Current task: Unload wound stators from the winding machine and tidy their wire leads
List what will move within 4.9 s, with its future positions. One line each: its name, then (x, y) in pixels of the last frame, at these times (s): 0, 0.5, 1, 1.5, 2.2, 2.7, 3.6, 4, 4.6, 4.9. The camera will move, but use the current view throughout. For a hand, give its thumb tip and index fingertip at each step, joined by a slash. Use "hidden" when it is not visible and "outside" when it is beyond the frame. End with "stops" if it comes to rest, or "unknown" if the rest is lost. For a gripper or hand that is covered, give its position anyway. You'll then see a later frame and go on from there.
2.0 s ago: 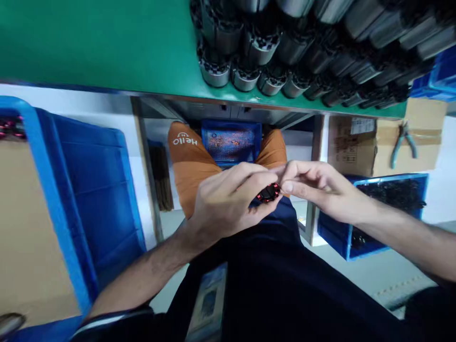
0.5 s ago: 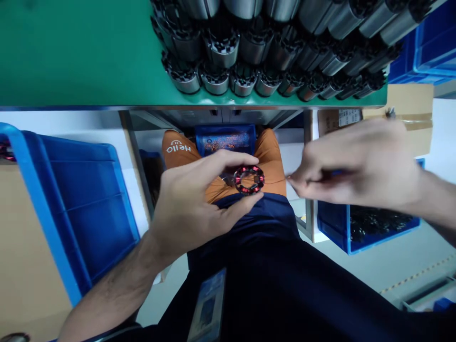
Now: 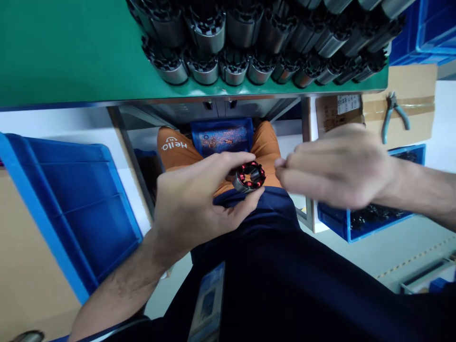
stator with red windings: (249, 177) (243, 182) (102, 20) (97, 23) stops
stator with red windings: hidden hidden hidden hidden (217, 151) (241, 147) (268, 155) (238, 156) (236, 154) (234, 161)
left hand: (255, 186)/(268, 171) (244, 186)/(247, 177) (110, 42)/(67, 10) outside (254, 183)/(224, 122) (223, 179)/(226, 184) (237, 152)/(236, 155) (237, 149)/(237, 150) (261, 197)/(234, 123) (255, 179)/(247, 136)
right hand: (269, 189)/(298, 186) (279, 194)/(293, 184) (261, 207)/(257, 202) (248, 214)/(245, 205) (248, 159)/(235, 118) (262, 148)/(250, 123) (280, 159)/(270, 117) (248, 173)/(246, 132) (250, 176)/(251, 111) (242, 187)/(240, 131)

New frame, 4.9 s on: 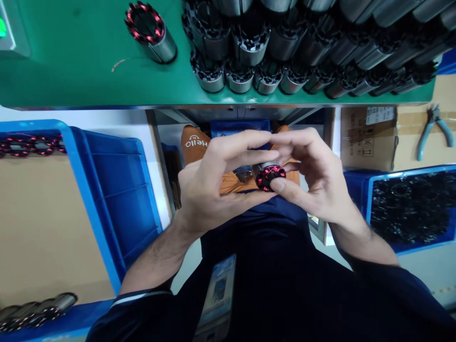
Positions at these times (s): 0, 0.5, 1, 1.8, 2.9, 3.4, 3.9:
stator with red windings: (270, 176) (256, 172) (263, 174) (247, 175) (287, 187) (278, 189) (276, 190)
left hand: (281, 190)/(282, 151) (279, 188)/(262, 152) (293, 177)/(281, 156) (277, 180)/(278, 170) (284, 195)/(296, 191) (284, 198)/(297, 184) (281, 198)/(291, 184)
right hand: (268, 196)/(272, 143) (290, 169)/(301, 151) (287, 180)/(294, 171) (273, 183)/(273, 176) (314, 183)/(299, 191) (322, 194)/(347, 188) (297, 201)/(326, 200)

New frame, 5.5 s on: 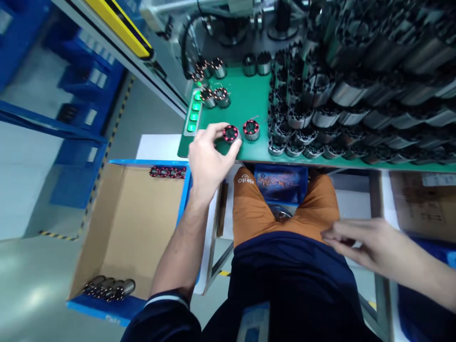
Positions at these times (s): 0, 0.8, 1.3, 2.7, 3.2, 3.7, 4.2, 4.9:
stator with red windings: (230, 134) (237, 140) (242, 144) stops
stator with copper windings: (222, 97) (273, 128) (337, 211) (322, 218) (318, 212) (309, 223) (304, 217) (301, 218)
left hand: (240, 144)/(231, 128) (276, 145)/(262, 121) (324, 232)/(345, 209) (317, 211)/(309, 205) (324, 240)/(295, 210) (319, 232)/(321, 210) (317, 224)/(313, 201) (328, 217)/(311, 204)
right hand: (330, 243)/(335, 247) (331, 233)/(320, 221) (346, 210)/(315, 195) (319, 231)/(319, 191) (319, 226)/(318, 186) (331, 215)/(335, 211) (317, 226)/(319, 220) (309, 221)/(308, 208)

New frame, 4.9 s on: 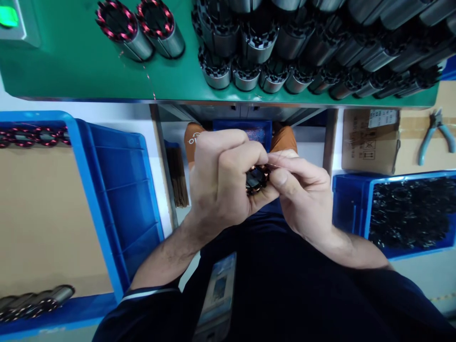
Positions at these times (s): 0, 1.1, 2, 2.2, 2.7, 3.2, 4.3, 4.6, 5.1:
stator with copper windings: (256, 178) (267, 189) (275, 180) (285, 186) (278, 179) (273, 187) (81, 44) stops
stator with copper windings: outside outside outside outside outside outside outside outside (279, 171)
left hand: (291, 171)/(269, 156) (280, 202)/(284, 184) (278, 193)/(293, 193) (282, 201)/(296, 212) (282, 185)/(293, 190) (275, 195)/(291, 187) outside outside (291, 202)/(296, 156)
right hand: (267, 180)/(266, 162) (285, 204)/(294, 193) (313, 195)/(317, 194) (305, 204)/(307, 192) (320, 188)/(319, 192) (325, 203)/(332, 190) (282, 215)/(280, 211) (276, 219)/(275, 218) (286, 183)/(257, 131)

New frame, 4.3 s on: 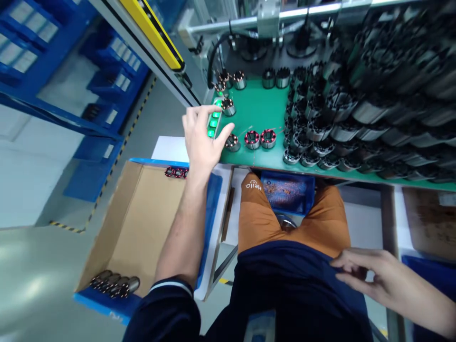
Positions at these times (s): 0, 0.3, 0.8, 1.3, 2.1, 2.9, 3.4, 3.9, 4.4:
stator with copper windings: (228, 106) (224, 99) (343, 229) (365, 214) (360, 228) (342, 231) (329, 235) (327, 224) (323, 225)
left hand: (239, 126)/(225, 119) (247, 110)/(228, 107) (348, 250)/(351, 220) unknown
right hand: (333, 274)/(330, 271) (329, 273)/(327, 273) (346, 234)/(321, 197) (369, 217)/(348, 194) (360, 231)/(352, 197) (340, 247)/(344, 204) (355, 228)/(357, 227) (338, 237)/(346, 235) (335, 230)/(329, 218)

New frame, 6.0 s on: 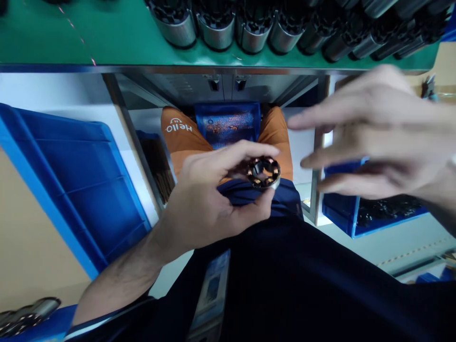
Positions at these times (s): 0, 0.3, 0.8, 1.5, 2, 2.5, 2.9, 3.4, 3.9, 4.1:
stator with copper windings: (263, 172) (277, 168) (285, 161) (284, 167) (281, 159) (280, 171) (293, 182) (257, 176) (212, 169) (206, 168)
teal-handled cutting pliers: (428, 89) (428, 89) (428, 89) (428, 89) (428, 89) (428, 89) (428, 89) (435, 104) (421, 126) (342, 160)
left hand: (276, 188)/(287, 163) (278, 184)/(302, 179) (286, 186)/(294, 170) (281, 176)/(296, 183) (279, 165)/(289, 168) (279, 179)/(300, 169) (285, 185)/(308, 184) unknown
right hand: (312, 179)/(305, 155) (293, 192)/(296, 182) (322, 159)/(314, 171) (305, 178)/(298, 185) (342, 165)/(327, 171) (339, 185)/(360, 178) (307, 198)/(327, 199) (412, 127)/(448, 103) (394, 141)/(419, 133) (327, 168)/(327, 160)

